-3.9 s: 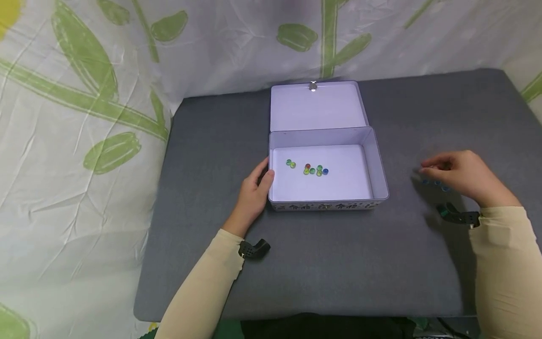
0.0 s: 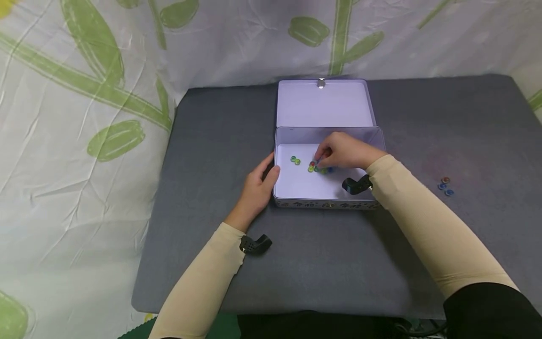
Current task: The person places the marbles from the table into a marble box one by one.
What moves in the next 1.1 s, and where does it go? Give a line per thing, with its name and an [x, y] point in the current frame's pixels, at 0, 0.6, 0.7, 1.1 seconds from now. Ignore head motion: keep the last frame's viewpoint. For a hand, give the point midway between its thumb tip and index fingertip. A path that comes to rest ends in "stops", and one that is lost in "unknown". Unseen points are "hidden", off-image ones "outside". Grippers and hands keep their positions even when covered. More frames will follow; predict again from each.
right hand: [313, 164] [313, 159] [314, 157] [322, 144]

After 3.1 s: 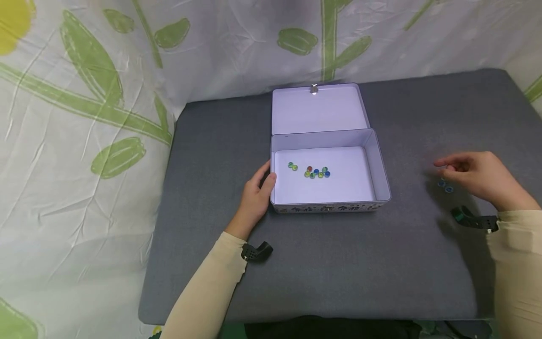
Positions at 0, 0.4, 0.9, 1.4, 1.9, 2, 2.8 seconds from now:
reddish-brown glass marble: hidden [444, 176] [444, 177] [438, 170] [420, 157] [417, 155] [365, 133]
right hand: [430, 166] [438, 174] [440, 177] [431, 171] [411, 160] [408, 158] [359, 137]

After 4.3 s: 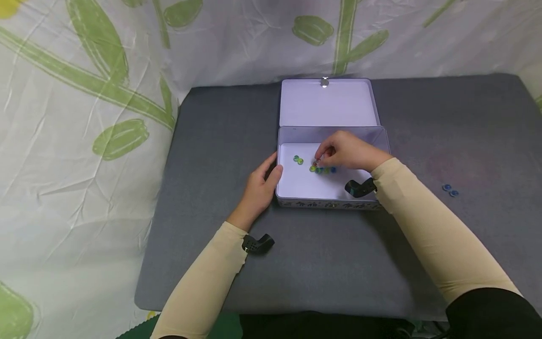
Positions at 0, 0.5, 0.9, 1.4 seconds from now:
right hand: [314, 163] [314, 166] [314, 163] [315, 152]

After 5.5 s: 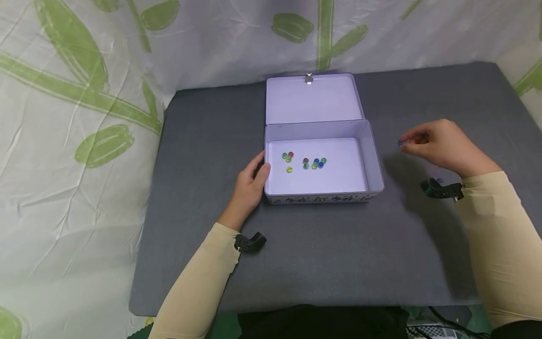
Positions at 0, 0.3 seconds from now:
blue glass marble: [401, 143] [388, 132]
right hand: [394, 146] [381, 136]

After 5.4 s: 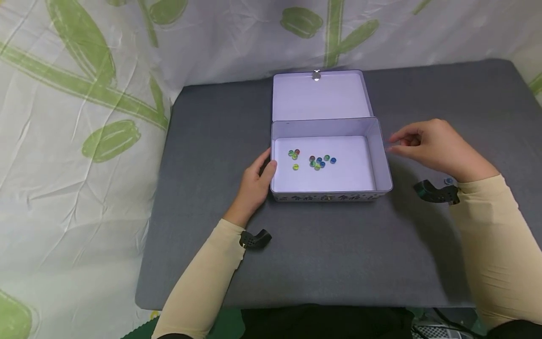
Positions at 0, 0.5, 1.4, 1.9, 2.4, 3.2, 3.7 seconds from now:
blue glass marble: [449, 182] hidden hidden [451, 184] [443, 180] [414, 146] [384, 129]
right hand: [384, 148] [407, 164] [434, 177] [441, 182] [433, 179] [403, 150] [376, 134]

